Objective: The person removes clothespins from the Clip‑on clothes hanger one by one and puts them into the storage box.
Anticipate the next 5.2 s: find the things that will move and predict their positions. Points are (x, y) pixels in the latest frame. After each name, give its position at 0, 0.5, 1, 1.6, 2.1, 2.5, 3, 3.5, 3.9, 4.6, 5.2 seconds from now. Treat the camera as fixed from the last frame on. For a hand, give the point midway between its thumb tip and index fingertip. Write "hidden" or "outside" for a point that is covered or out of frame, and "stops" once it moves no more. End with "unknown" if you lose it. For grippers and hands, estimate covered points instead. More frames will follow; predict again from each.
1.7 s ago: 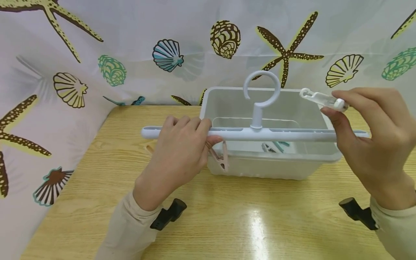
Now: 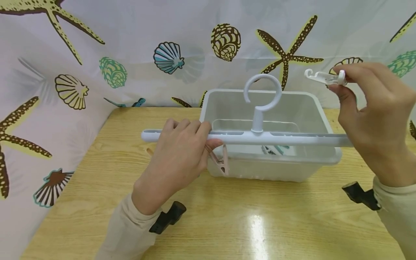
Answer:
white clothespin: (326, 78) (317, 78) (312, 78) (308, 79) (306, 81) (301, 84) (298, 89) (269, 150) stops
right hand: (311, 80) (302, 85) (297, 86) (292, 89) (290, 91) (286, 92) (283, 94) (277, 105) (272, 116) (271, 126) (261, 140)

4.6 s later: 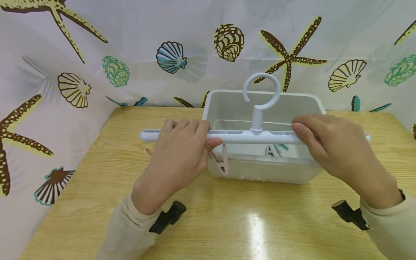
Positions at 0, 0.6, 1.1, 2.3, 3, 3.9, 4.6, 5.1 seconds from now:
white clip-on clothes hanger: (256, 135) (258, 138) (262, 141) (295, 128) (302, 125) (284, 132) (287, 130) (286, 129)
pink clothespin: (221, 162) (221, 165) (224, 167) (248, 148) (253, 147) (231, 138) (228, 138) (227, 137)
teal clothespin: hidden hidden hidden (215, 145) (215, 141) (189, 136) (197, 131) (199, 130)
left hand: (200, 140) (200, 142) (202, 143) (267, 197) (251, 152) (216, 139) (214, 139) (211, 139)
right hand: (274, 127) (264, 141) (273, 148) (305, 138) (311, 136) (295, 145) (297, 141) (295, 139)

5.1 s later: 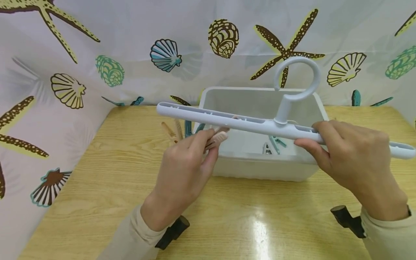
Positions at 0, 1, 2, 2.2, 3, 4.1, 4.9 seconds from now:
white clip-on clothes hanger: (280, 127) (278, 129) (274, 140) (274, 140) (276, 140) (275, 139) (274, 142)
pink clothespin: (220, 136) (218, 140) (220, 156) (220, 157) (221, 157) (193, 134) (200, 119)
teal clothespin: (192, 129) (192, 130) hidden hidden hidden (205, 165) (205, 169)
left hand: (204, 139) (204, 142) (208, 158) (208, 160) (206, 157) (184, 137) (191, 124)

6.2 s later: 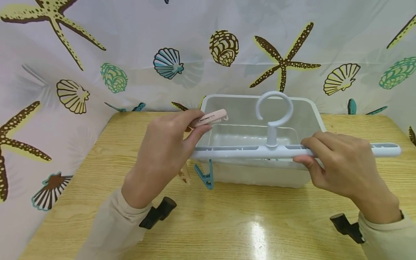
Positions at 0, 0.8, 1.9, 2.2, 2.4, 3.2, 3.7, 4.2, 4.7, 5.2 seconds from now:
pink clothespin: (212, 118) (214, 114) (221, 118) (222, 118) (222, 119) (221, 126) (220, 126) (218, 127) (207, 127) (248, 145)
left hand: (197, 124) (201, 121) (207, 124) (208, 124) (208, 124) (208, 130) (206, 131) (204, 131) (197, 129) (190, 142)

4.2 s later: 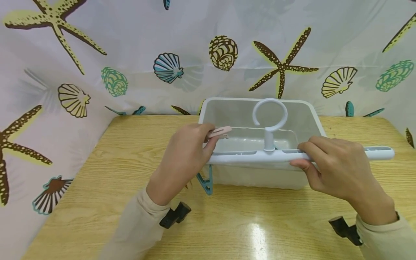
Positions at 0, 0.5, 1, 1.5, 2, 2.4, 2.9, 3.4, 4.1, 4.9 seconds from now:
white clip-on clothes hanger: (269, 155) (270, 154) (273, 151) (291, 138) (307, 131) (311, 127) (302, 129) (299, 132) (285, 134) (277, 139)
pink clothespin: (219, 131) (208, 132) (251, 148) stops
teal clothespin: (206, 182) (206, 181) (208, 179) (218, 159) (221, 143) (217, 128) (206, 125) (204, 124) (202, 119) (199, 143)
left hand: (206, 136) (198, 133) (192, 147) (204, 167) (210, 148) (204, 133) (199, 132) (194, 124) (189, 119) (183, 150)
right hand: (279, 154) (278, 155) (282, 152) (299, 141) (316, 137) (320, 135) (309, 138) (305, 144) (293, 148) (287, 152)

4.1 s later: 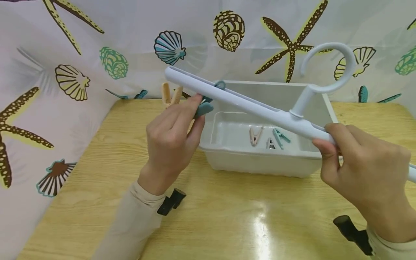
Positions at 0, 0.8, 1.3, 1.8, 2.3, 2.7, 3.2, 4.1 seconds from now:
white clip-on clothes hanger: (295, 121) (285, 127) (302, 119) (288, 131) (285, 135) (285, 137) (299, 131) (311, 128)
teal clothespin: (205, 105) (202, 131) (190, 136) (193, 141) (201, 112) (198, 102) (197, 96) (192, 96)
left hand: (191, 105) (185, 138) (178, 142) (180, 151) (194, 119) (191, 113) (189, 104) (184, 103)
right hand: (303, 136) (296, 141) (312, 137) (299, 139) (297, 138) (299, 140) (309, 135) (320, 133)

